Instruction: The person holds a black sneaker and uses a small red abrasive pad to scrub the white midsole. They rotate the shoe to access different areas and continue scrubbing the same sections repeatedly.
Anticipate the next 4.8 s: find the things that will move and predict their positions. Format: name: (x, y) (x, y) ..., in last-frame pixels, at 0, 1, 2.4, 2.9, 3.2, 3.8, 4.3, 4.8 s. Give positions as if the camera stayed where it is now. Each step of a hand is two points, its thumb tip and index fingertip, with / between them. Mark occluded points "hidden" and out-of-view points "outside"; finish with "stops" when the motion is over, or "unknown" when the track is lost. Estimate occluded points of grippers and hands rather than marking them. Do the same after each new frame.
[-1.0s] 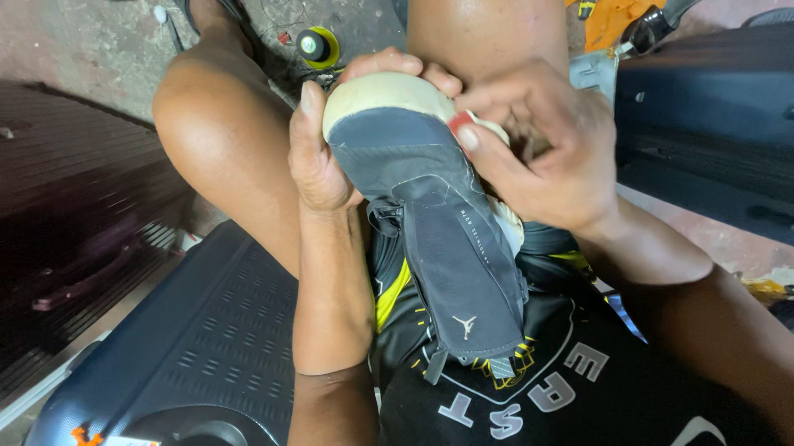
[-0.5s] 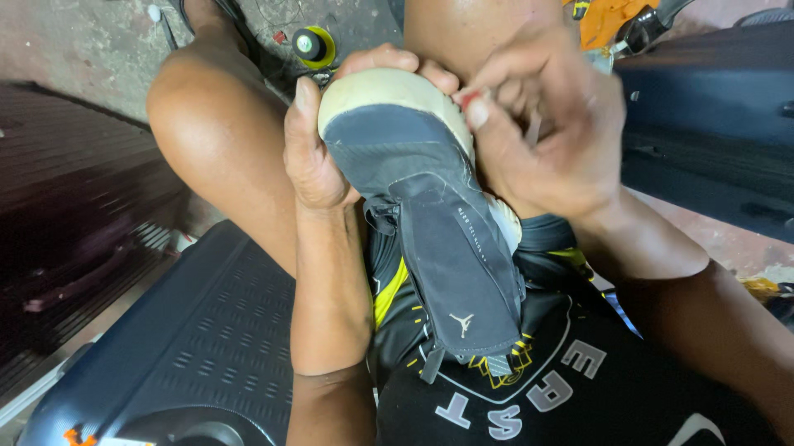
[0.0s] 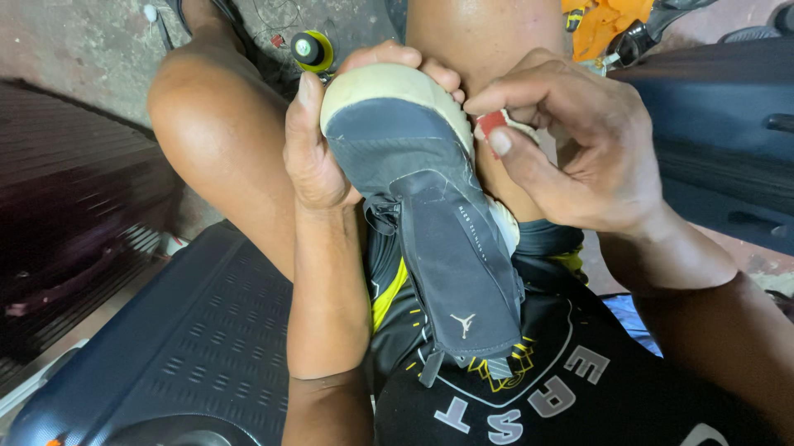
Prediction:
black sneaker with white midsole: (432, 206) (436, 207) (434, 213) (434, 210) (441, 211) (422, 218) (414, 225) (409, 217)
small red abrasive pad: (491, 123) (458, 103) (488, 156) (458, 148) (456, 128) (504, 158) (483, 191) (500, 193)
left hand: (293, 78)/(406, 68) (299, 76)/(409, 74) (274, 94)/(388, 89) (277, 95)/(392, 91) (286, 95)/(398, 90) (252, 109)/(351, 99) (246, 122)/(324, 116) (223, 103)/(329, 102)
right hand: (488, 136)/(482, 107) (467, 96)/(479, 82) (492, 147)/(507, 134) (460, 146)/(477, 135) (463, 112)/(481, 103) (497, 153)/(510, 140) (476, 179)/(489, 164) (486, 176)/(494, 166)

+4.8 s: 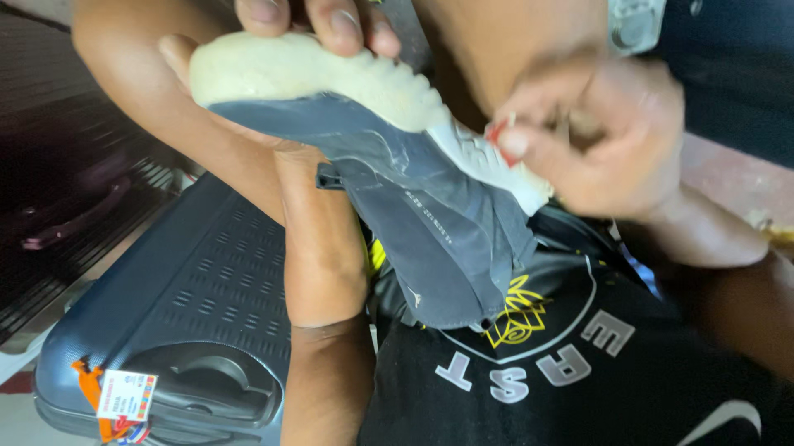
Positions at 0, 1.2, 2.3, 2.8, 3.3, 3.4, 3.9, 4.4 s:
black sneaker with white midsole: (391, 171) (416, 163) (426, 155) (427, 149) (403, 168) (393, 173) (399, 170) (405, 169)
small red abrasive pad: (501, 139) (459, 95) (452, 6) outside outside (484, 10) (463, 84) (463, 81)
left hand: (146, 33)/(266, 24) (228, 13)/outside outside outside outside outside outside outside
right hand: (485, 116)/(495, 103) (454, 69)/(474, 48) outside outside outside outside (463, 60)/(477, 62) (456, 49)/(473, 44)

